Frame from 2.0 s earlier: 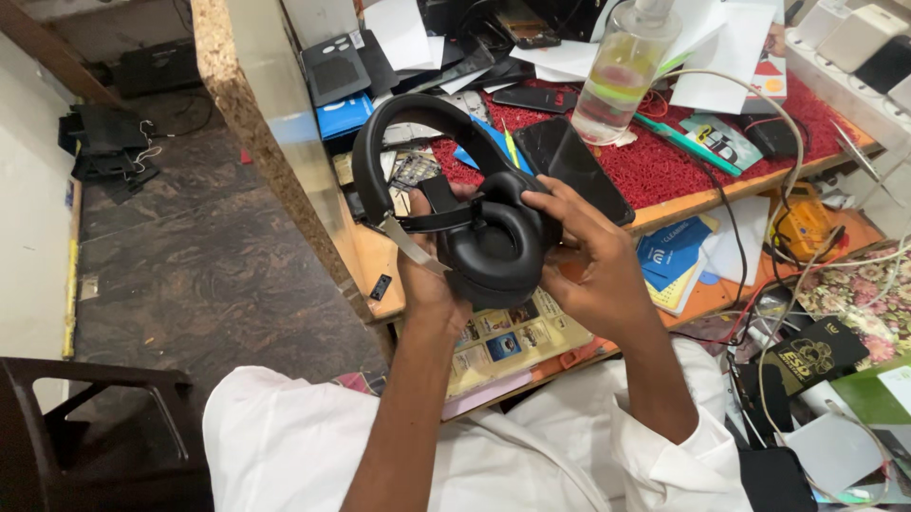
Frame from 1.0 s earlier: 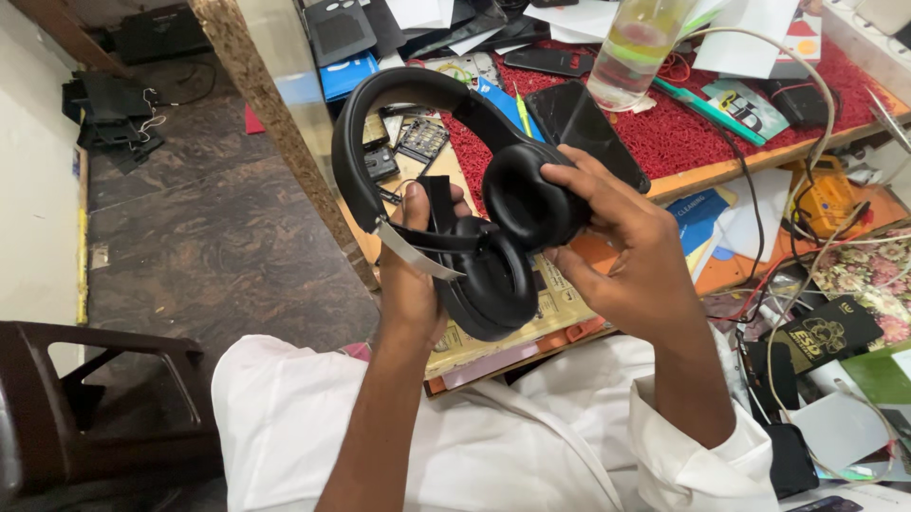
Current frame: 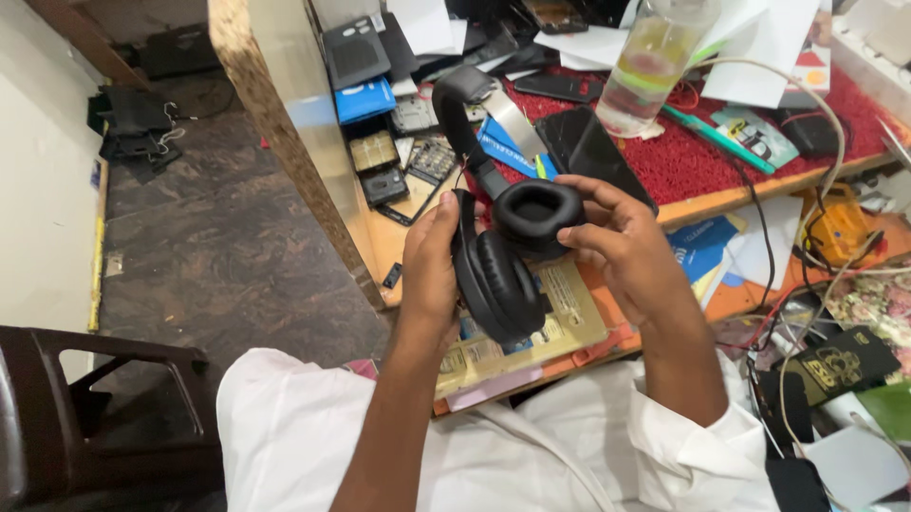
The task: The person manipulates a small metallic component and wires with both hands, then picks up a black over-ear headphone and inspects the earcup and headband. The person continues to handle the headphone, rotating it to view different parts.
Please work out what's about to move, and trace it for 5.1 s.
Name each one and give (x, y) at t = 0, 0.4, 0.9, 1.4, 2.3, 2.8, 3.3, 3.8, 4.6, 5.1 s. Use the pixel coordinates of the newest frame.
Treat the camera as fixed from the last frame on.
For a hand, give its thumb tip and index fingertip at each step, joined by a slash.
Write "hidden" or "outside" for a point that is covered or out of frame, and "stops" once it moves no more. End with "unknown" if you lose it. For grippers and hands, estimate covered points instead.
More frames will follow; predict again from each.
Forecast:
black headphone headband with attached earcup: (491, 168) (483, 112) (462, 98) stops
loose black padded headphone earcup: (500, 284) (510, 215) (509, 182) (549, 160) (507, 178) (514, 180) (521, 184) (534, 188) (541, 190) (568, 182)
left hand: (445, 194)/(479, 210) (461, 133)/(498, 154) (458, 105)/(495, 120) (473, 128)/(490, 112) (433, 174)/(495, 142) (438, 180)/(501, 154) (464, 191)/(490, 155) (480, 197)/(506, 167) (457, 199)/(508, 162) (491, 199)/(520, 159)
right hand: (562, 235)/(553, 184) (556, 184)/(573, 147) (546, 235)/(578, 169) (563, 220)/(585, 136) (496, 234)/(556, 164) (501, 232)/(544, 178) (498, 254)/(561, 187) (507, 265)/(575, 195) (528, 252)/(598, 195) (602, 234)/(640, 181)

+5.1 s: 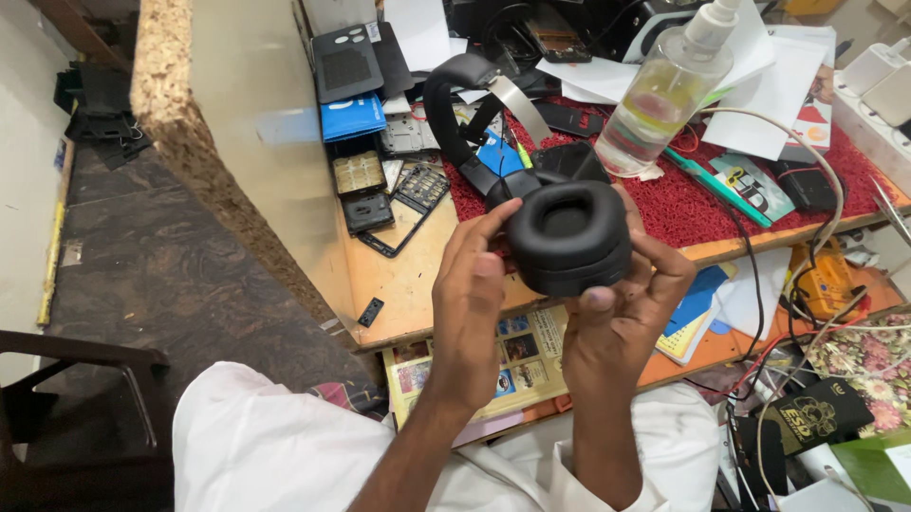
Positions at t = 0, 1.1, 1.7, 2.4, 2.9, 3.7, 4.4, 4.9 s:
left hand: (485, 256)/(517, 203) (554, 277)/(513, 207) (554, 277)/(515, 208) (540, 271)/(508, 201) (525, 266)/(510, 210) (527, 271)/(517, 214) (510, 241)/(513, 220) (536, 246)/(524, 220)
right hand: (601, 298)/(642, 237) (568, 304)/(628, 252) (569, 304)/(629, 252) (548, 301)/(624, 249) (569, 303)/(635, 252) (539, 320)/(617, 258) (650, 276)/(610, 212) (659, 236)/(579, 219)

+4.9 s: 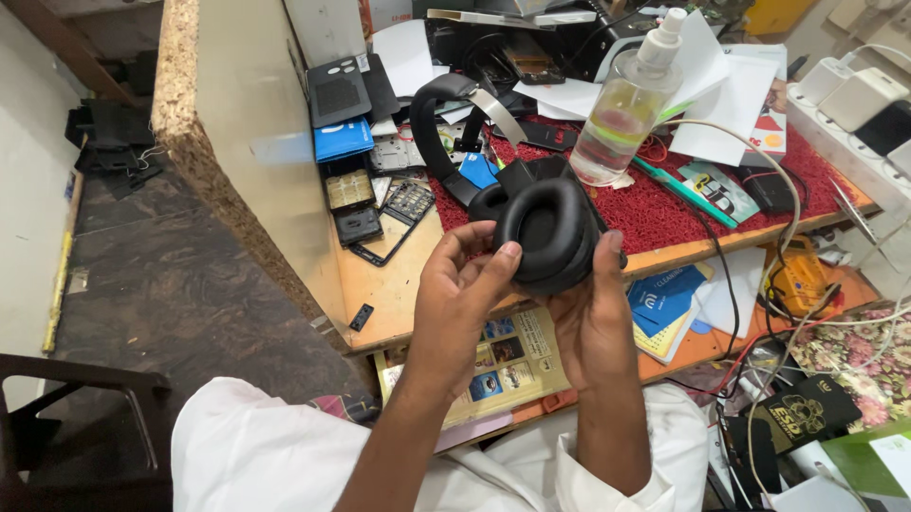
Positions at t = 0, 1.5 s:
left hand: (510, 248)/(501, 227) (495, 236)/(500, 210)
right hand: (621, 235)/(551, 223) (557, 239)/(563, 197)

